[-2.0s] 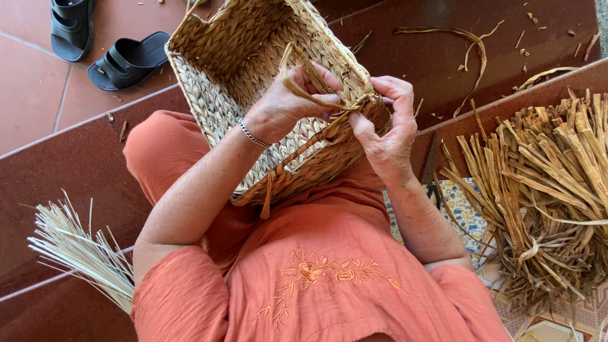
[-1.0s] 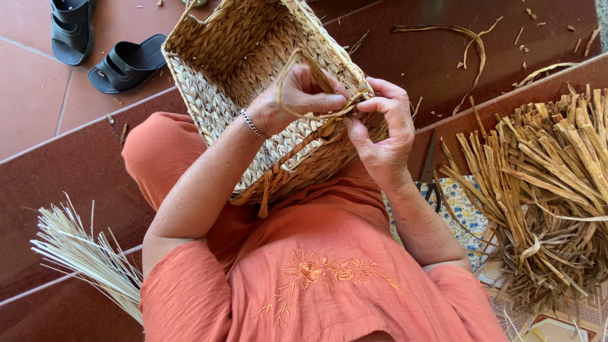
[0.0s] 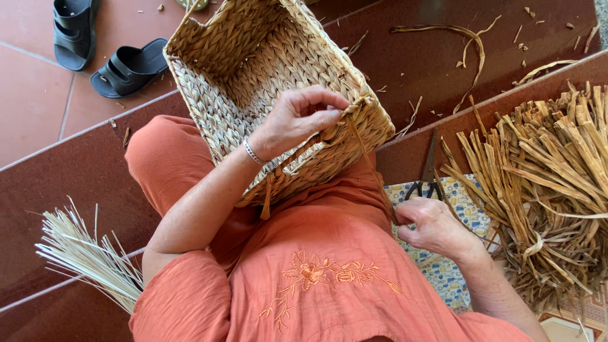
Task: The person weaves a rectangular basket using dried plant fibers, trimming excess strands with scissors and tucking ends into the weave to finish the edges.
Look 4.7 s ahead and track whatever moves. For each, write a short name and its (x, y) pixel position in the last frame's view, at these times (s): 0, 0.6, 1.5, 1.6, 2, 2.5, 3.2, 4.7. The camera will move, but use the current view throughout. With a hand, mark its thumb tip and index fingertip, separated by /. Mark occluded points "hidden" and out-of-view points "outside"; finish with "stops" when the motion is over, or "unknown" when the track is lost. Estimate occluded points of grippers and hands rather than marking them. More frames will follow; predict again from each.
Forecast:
dried plant fiber strand: (370, 166) (348, 137) (272, 106) (296, 91) (280, 68) (282, 68) (299, 89) (365, 163)
left hand: (337, 116)/(345, 107) (337, 120)/(330, 114) (301, 82)/(312, 96) (271, 64)/(281, 72) (243, 23)/(232, 25) (259, 52)/(259, 61) (329, 117)/(325, 103) (330, 120)/(335, 106)
right hand: (403, 225)/(405, 220) (350, 151)/(350, 159) (346, 119)/(371, 72) (343, 125)/(370, 77) (347, 115)/(373, 81) (342, 123)/(373, 78) (345, 124)/(378, 85) (401, 208)/(404, 207)

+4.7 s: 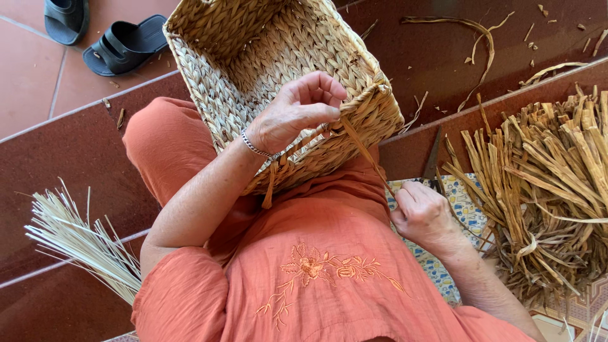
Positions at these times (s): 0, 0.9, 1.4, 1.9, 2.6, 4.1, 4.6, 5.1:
dried plant fiber strand: (368, 158) (352, 140) (311, 111) (295, 64) (300, 66) (324, 71) (320, 77) (354, 133)
left hand: (337, 113)/(342, 98) (340, 111)/(337, 101) (333, 92)/(328, 107) (267, 24)/outside (282, 45)/(305, 71) (341, 106)/(344, 99) (340, 96)/(348, 89) (327, 89)/(334, 83)
right hand: (401, 205)/(404, 204) (352, 153)/(355, 162) (363, 105)/(385, 63) (344, 119)/(377, 71) (349, 118)/(382, 69) (344, 116)/(356, 113) (346, 117)/(356, 113) (374, 154)/(382, 153)

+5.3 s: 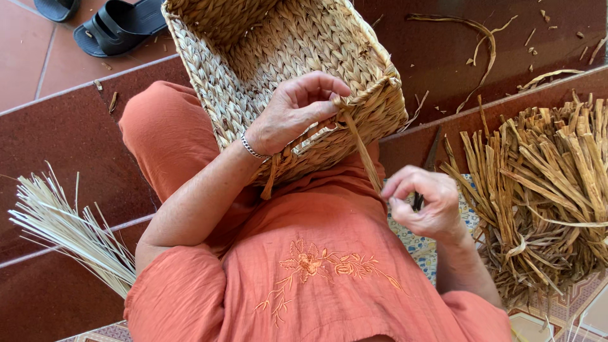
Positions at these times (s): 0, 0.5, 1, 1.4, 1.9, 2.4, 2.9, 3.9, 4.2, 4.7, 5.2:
dried plant fiber strand: (364, 155) (347, 128) (342, 136) (263, 66) (312, 94) (319, 129) (338, 148) (376, 148) (361, 117) (342, 123) (340, 121)
left hand: (335, 103)/(344, 92) (337, 123)/(342, 102) (329, 127)/(343, 102) (319, 89)/(328, 85) (332, 130)/(317, 126) (307, 129)/(286, 127) (343, 119)/(340, 108) (333, 105)/(340, 105) (334, 103)/(344, 105) (335, 105)/(345, 102) (335, 105)/(345, 97)
right hand: (396, 195)/(401, 198) (352, 142)/(355, 136) (335, 158)/(344, 160) (360, 97)/(397, 57) (344, 140)/(353, 133) (316, 137)/(327, 127) (342, 164)/(347, 161) (423, 144)/(428, 108) (364, 127)/(371, 112) (355, 126)/(350, 111) (346, 119)/(353, 112)

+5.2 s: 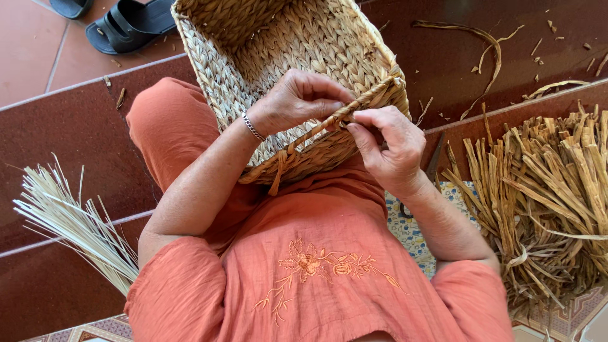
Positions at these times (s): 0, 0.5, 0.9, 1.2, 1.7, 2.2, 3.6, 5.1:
dried plant fiber strand: (345, 123) (340, 83) (343, 53) (335, 67) (359, 50) (346, 49) (362, 96) (392, 99)
left hand: (340, 108)/(351, 100) (318, 58)/(326, 61) (324, 5)/(334, 15) (341, 99)/(346, 101) (363, 88)/(350, 82) (353, 78)/(348, 76) (348, 96)/(347, 99) (353, 120)/(345, 113)
right hand: (351, 122)/(358, 114) (379, 108)/(394, 51) (331, 139)/(393, 56) (321, 132)/(391, 66) (334, 117)/(394, 68) (322, 141)/(390, 70) (356, 110)/(373, 103) (461, 83)/(452, 86)

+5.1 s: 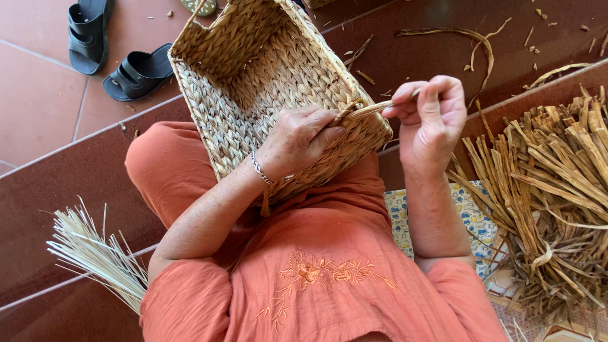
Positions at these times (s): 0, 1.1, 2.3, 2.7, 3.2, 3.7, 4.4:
rectangular woven basket: (279, 93) (255, 124) (258, 126) (258, 129) (256, 121) stops
dried plant fiber strand: (372, 108) (303, 169) (307, 170) (317, 174) (294, 147) (295, 144) (296, 149)
left hand: (340, 132)/(331, 126) (285, 169)/(290, 166) (300, 173)/(301, 167) (288, 167)/(290, 164) (285, 152)/(290, 143) (282, 144)/(288, 143) (285, 154)/(289, 152)
right hand: (433, 85)/(427, 89) (320, 163)/(314, 153) (311, 165)/(309, 152) (320, 156)/(318, 145) (319, 140)/(317, 134) (301, 140)/(306, 133) (301, 147)/(306, 137)

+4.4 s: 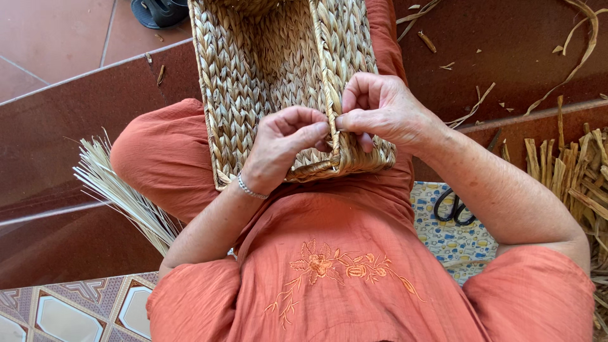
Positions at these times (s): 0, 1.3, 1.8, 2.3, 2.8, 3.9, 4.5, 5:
rectangular woven basket: (290, 84) (289, 86) (290, 83) (288, 85) (290, 78) (312, 49) (280, 42) (273, 39)
dried plant fiber strand: (333, 123) (342, 124) (345, 107) (345, 107) (354, 81) hidden hidden hidden
left hand: (319, 127)/(324, 124) (338, 144)/(333, 128) (355, 159)/(332, 117) (352, 143)/(336, 153) (333, 164)/(320, 129) (251, 70)/(229, 61) (208, 58)/(198, 43) (214, 33)/(211, 23)
right hand: (340, 122)/(348, 110) (350, 108)/(353, 107) (352, 110)/(354, 100) (347, 99)/(355, 99) (356, 73)/(364, 70) (436, 72)/(426, 4) (374, 48)/outside (343, 52)/(345, 6)

